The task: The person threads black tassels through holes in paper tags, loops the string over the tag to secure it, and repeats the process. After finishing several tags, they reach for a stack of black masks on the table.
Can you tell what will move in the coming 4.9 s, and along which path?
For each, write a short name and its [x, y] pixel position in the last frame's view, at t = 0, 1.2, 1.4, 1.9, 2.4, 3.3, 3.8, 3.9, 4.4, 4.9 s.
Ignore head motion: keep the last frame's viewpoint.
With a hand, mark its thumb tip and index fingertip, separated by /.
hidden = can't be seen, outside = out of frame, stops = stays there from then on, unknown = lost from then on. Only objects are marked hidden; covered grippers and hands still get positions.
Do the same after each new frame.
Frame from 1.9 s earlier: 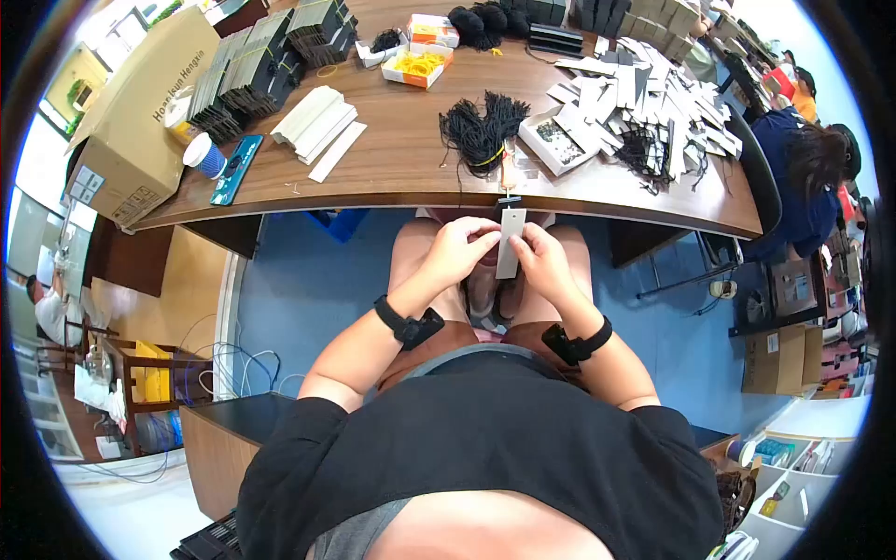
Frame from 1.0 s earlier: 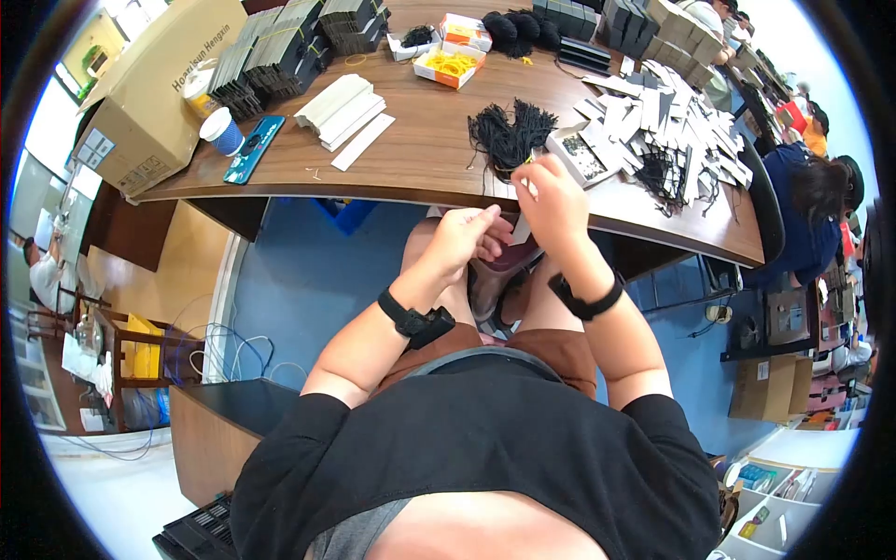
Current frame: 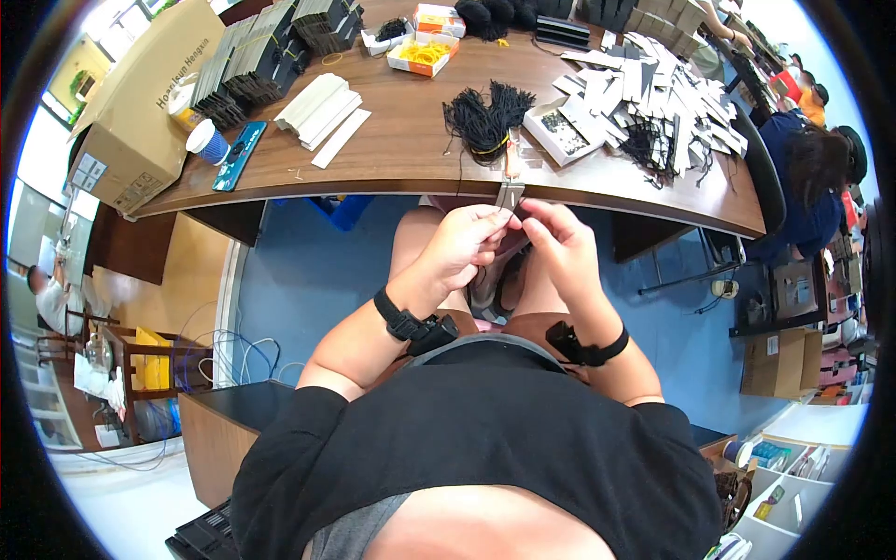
thin black string: [511, 213] [502, 211] [500, 203] [497, 204] [501, 202] [496, 209] [495, 224] [500, 222] [513, 215] [516, 214]
left hand: [503, 212]/[513, 226] [496, 219]/[505, 228] [500, 212]/[506, 220] [490, 206]/[498, 211] [500, 213]/[506, 212] [495, 220]/[500, 234] [501, 239]/[509, 242] [500, 233]/[510, 235] [503, 228]/[507, 229] [503, 221]/[509, 227]
right hand: [524, 223]/[523, 206] [575, 121]/[579, 117] [568, 146]/[567, 142] [569, 131]/[570, 129] [537, 199]/[532, 184] [503, 215]/[498, 204] [499, 220]/[495, 218] [505, 214]/[500, 216] [528, 225]/[525, 197] [535, 224]/[538, 217]

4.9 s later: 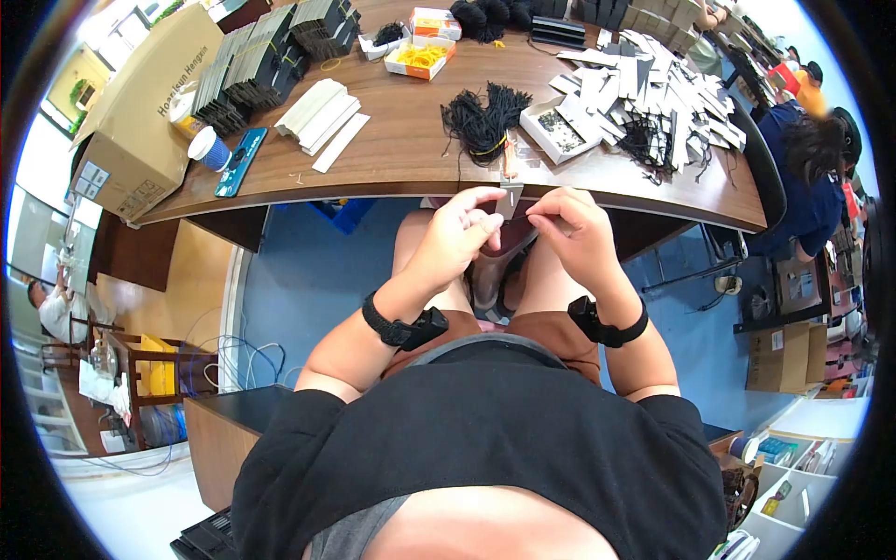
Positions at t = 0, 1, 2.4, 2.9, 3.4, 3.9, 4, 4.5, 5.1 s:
thin black string: [514, 213] [491, 242] [511, 234] [508, 224] [515, 234] [526, 235] [526, 234] [523, 244] [500, 225]
left hand: [500, 220]/[507, 227] [502, 255]/[504, 247] [512, 240]/[508, 234] [502, 227]/[506, 228] [505, 234]/[512, 232] [511, 244]/[514, 237] [514, 238]/[516, 236] [511, 246]/[512, 245] [487, 210]/[503, 229]
right hand: [533, 223]/[535, 215] [511, 244]/[513, 236] [517, 246]/[525, 235] [517, 242]/[520, 230] [530, 239]/[531, 236] [542, 241]/[540, 225] [540, 243]/[538, 216] [540, 246]/[542, 241] [510, 231]/[505, 219]

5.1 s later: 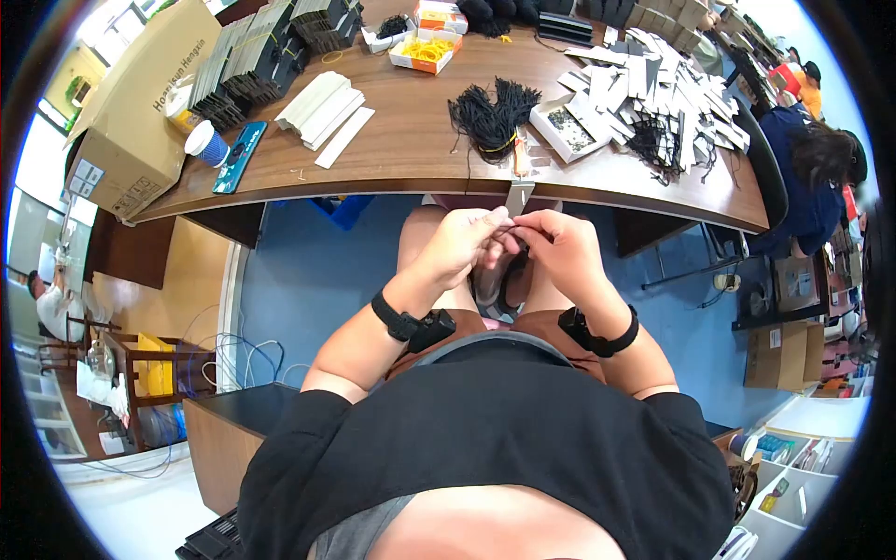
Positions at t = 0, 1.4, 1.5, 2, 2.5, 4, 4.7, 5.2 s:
grey paper tag: [519, 197] [519, 197] [519, 197] [514, 198] [518, 203] [523, 204] [516, 210] [499, 265]
thin black string: [512, 225] [523, 205] [520, 212] [519, 213] [519, 214] [528, 207] [507, 237] hidden
left hand: [501, 210]/[516, 230] [509, 208]/[507, 206] [513, 211]/[512, 210] [514, 220]/[519, 221] [516, 221]/[519, 222] [484, 237]/[484, 242] [489, 246]/[503, 245] [512, 253]/[522, 257]
right hand: [522, 231]/[517, 219] [535, 205]/[539, 209] [523, 213]/[525, 217] [541, 210]/[532, 187] [532, 212]/[527, 187] [556, 202]/[548, 200] [511, 243]/[511, 240] [599, 186]/[591, 196]

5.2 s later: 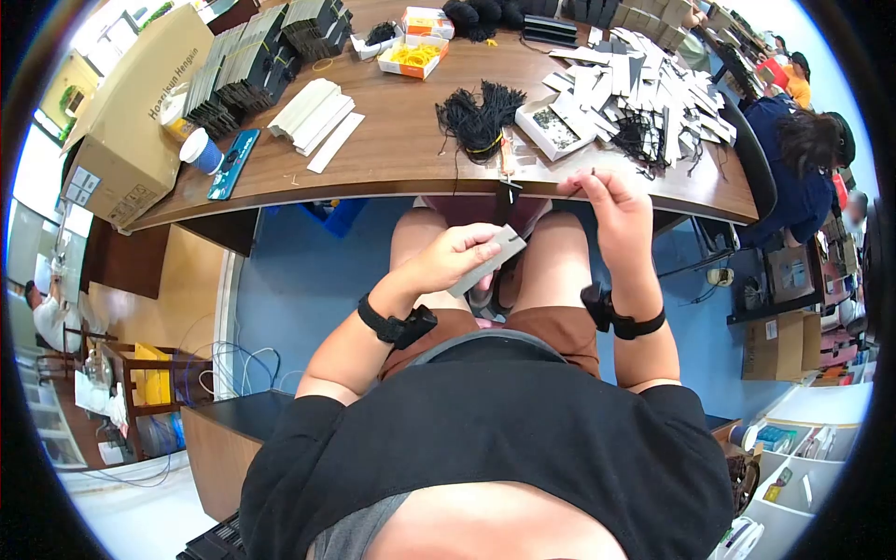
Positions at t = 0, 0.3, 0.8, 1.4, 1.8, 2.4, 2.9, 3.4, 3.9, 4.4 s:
grey paper tag: [335, 143] [335, 143] [338, 136] [511, 232] [501, 207] [507, 200] stops
thin black string: hidden hidden hidden hidden hidden [478, 164] [471, 222] [481, 224] [512, 209] [518, 212]
left hand: [499, 248]/[510, 252] [494, 257]/[495, 251] [331, 159]/[321, 158] [493, 222]/[493, 215] [495, 194]/[490, 194] [483, 210]/[486, 216] [473, 188]/[495, 196] [482, 189]/[498, 197] [506, 209]/[516, 221] [512, 230]/[519, 236]
right hand: [581, 180]/[574, 189] [511, 266]/[516, 257] [639, 121]/[663, 106] [513, 230]/[512, 228] [522, 208]/[530, 213] [490, 162]/[490, 163] [481, 250]/[488, 250] [482, 276]/[485, 274] [522, 203]/[522, 200] [526, 201]/[495, 199]

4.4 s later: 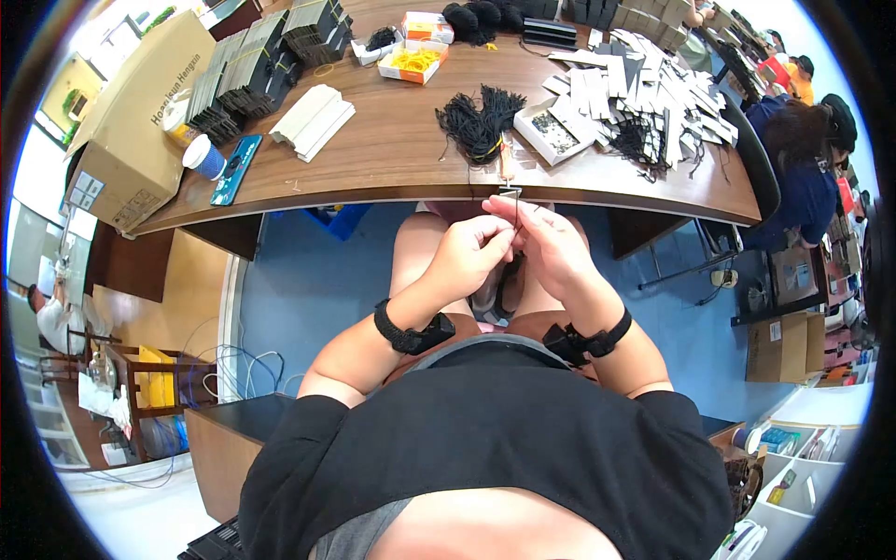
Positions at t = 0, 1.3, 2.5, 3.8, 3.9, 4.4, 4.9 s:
thin black string: [517, 217] [503, 206] [513, 194] [504, 215] [499, 219] [499, 227] [489, 226]
left hand: [510, 235]/[518, 241] [494, 213]/[498, 217] [494, 206]/[494, 202] [492, 233]/[491, 238] [487, 234]/[487, 241] [488, 234]/[487, 250] [469, 213]/[469, 225]
right hand: [524, 206]/[493, 204] [565, 138]/[569, 133] [539, 191]/[531, 168] [534, 192]/[513, 199] [523, 211]/[517, 190] [514, 241]/[513, 231] [523, 248]/[514, 235]

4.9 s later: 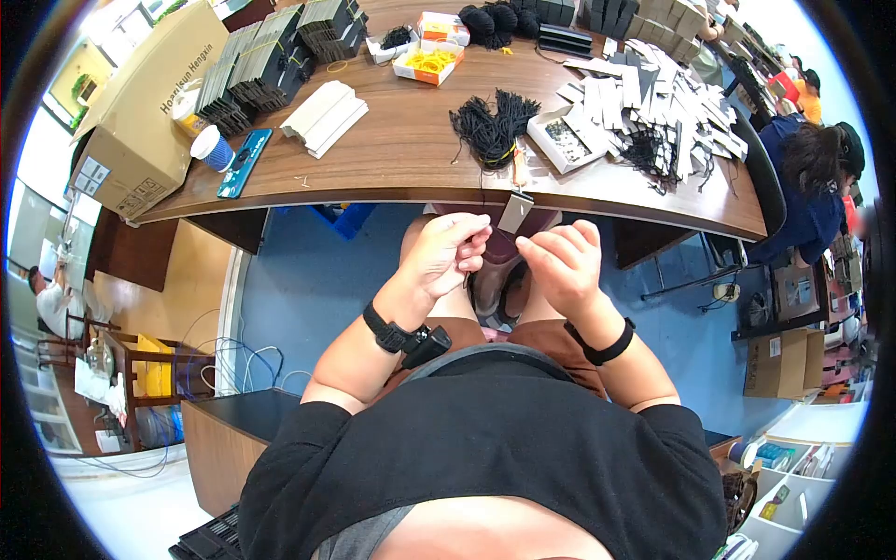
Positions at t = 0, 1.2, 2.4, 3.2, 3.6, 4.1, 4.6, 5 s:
thin black string: [501, 232] [509, 243] [519, 235] [525, 229] [533, 237] [545, 241] [539, 236] [507, 230]
left hand: [482, 218]/[481, 231] [518, 252]/[519, 242] [520, 240]/[517, 234] [515, 231]/[520, 230] [524, 244]/[527, 239] [532, 246]/[534, 240] [526, 240]/[527, 235] [500, 229]/[499, 230]
right hand: [535, 256]/[527, 242] [529, 246]/[533, 241] [526, 244]/[531, 236] [535, 240]/[537, 233] [540, 246]/[545, 240] [559, 245]/[556, 243] [562, 231]/[566, 217] [563, 244]/[565, 238]

